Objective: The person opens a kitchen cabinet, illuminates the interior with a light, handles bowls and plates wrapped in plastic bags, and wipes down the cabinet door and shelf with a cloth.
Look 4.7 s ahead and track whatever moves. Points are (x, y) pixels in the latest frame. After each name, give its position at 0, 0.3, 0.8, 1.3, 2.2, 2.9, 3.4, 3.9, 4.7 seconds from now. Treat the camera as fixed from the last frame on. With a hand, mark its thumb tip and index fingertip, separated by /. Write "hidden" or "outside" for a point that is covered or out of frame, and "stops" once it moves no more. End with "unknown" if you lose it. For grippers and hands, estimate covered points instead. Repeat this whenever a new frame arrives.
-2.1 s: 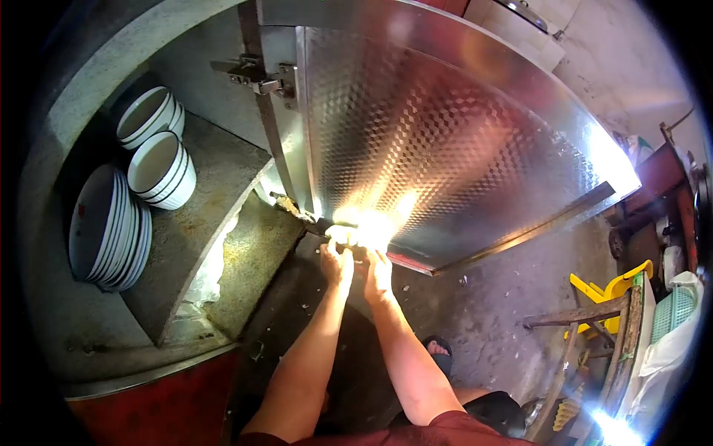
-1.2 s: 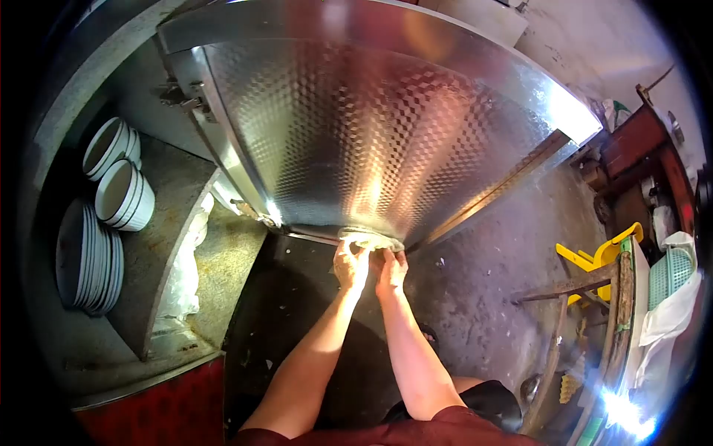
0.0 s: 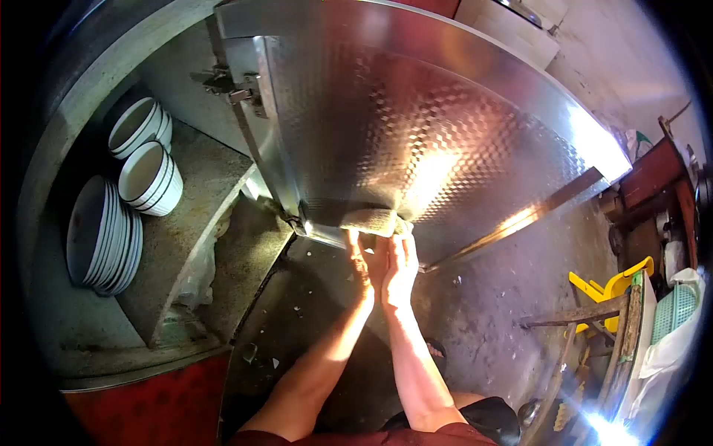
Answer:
crumpled beige cloth: (374, 222) (304, 227) (300, 229) (266, 213) (266, 212) (263, 203) (266, 209) (262, 187) (203, 106)
left hand: (382, 233)/(368, 225) (317, 235)/(307, 230) (296, 226)/(303, 225) (263, 210)/(263, 202) (275, 221)/(272, 209) (267, 217)/(261, 206) (256, 204)/(251, 198) (265, 199)/(266, 188) (188, 73)/(182, 74)
right hand: (394, 239)/(390, 225) (322, 236)/(314, 230) (313, 233)/(308, 231) (288, 240)/(295, 226) (288, 239)/(280, 227) (274, 229)/(272, 216) (267, 238)/(276, 223) (283, 205)/(275, 195) (195, 116)/(209, 105)

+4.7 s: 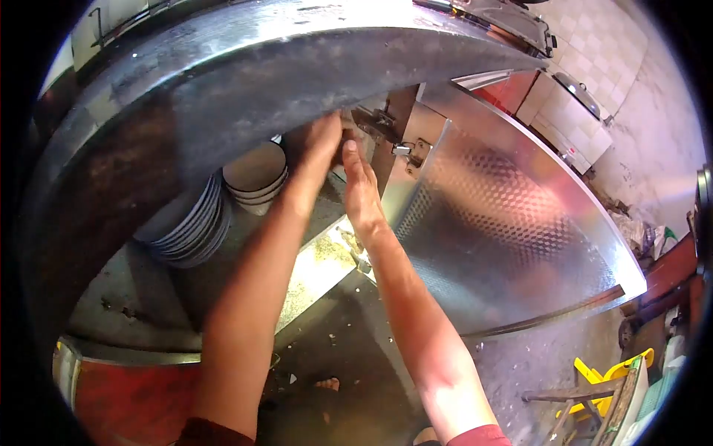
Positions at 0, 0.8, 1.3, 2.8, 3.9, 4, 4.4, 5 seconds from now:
crumpled beige cloth: (339, 134) (351, 171) (333, 125) (172, 309) (330, 352) (333, 356) (232, 327) (242, 323)
left hand: (338, 98)/(322, 92) (359, 171)/(344, 157) (320, 87)/(321, 89) (202, 399)/(180, 376) (333, 386)/(326, 351) (339, 376)/(336, 346) (257, 335)/(254, 323) (263, 351)/(259, 345)
right hand: (352, 148)/(351, 137) (361, 236)/(363, 215) (348, 224)/(348, 205) (177, 328)/(171, 312) (332, 368)/(316, 350) (341, 371)/(323, 355) (295, 349)/(294, 336) (316, 365)/(310, 359)

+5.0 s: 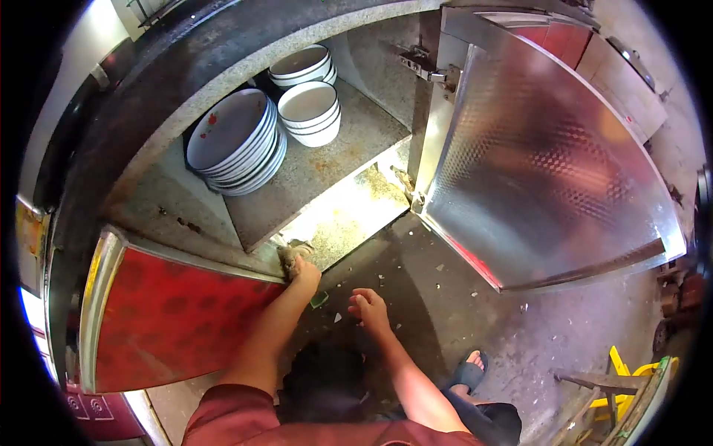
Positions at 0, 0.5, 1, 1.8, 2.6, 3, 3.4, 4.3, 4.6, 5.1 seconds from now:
crumpled beige cloth: (294, 256) (346, 243) (372, 187) (392, 165) (377, 178) (407, 223) (426, 219) (436, 234) (431, 232) (438, 257)
left hand: (310, 284)/(308, 279) (365, 233)/(365, 220) (396, 207)/(388, 188) (391, 156)/(387, 154) (398, 185)/(403, 185) (400, 220)/(407, 214) (421, 222)/(418, 212) (438, 232)/(435, 223) (432, 236)/(425, 225) (433, 262)/(432, 254)
right hand: (357, 297)/(354, 291) (384, 311)/(380, 307) (390, 249)/(390, 243) (415, 212)/(406, 200) (399, 242)/(396, 237) (423, 232)/(412, 227) (441, 237)/(442, 232) (446, 241)/(439, 232) (433, 247)/(435, 240) (435, 270)/(437, 259)

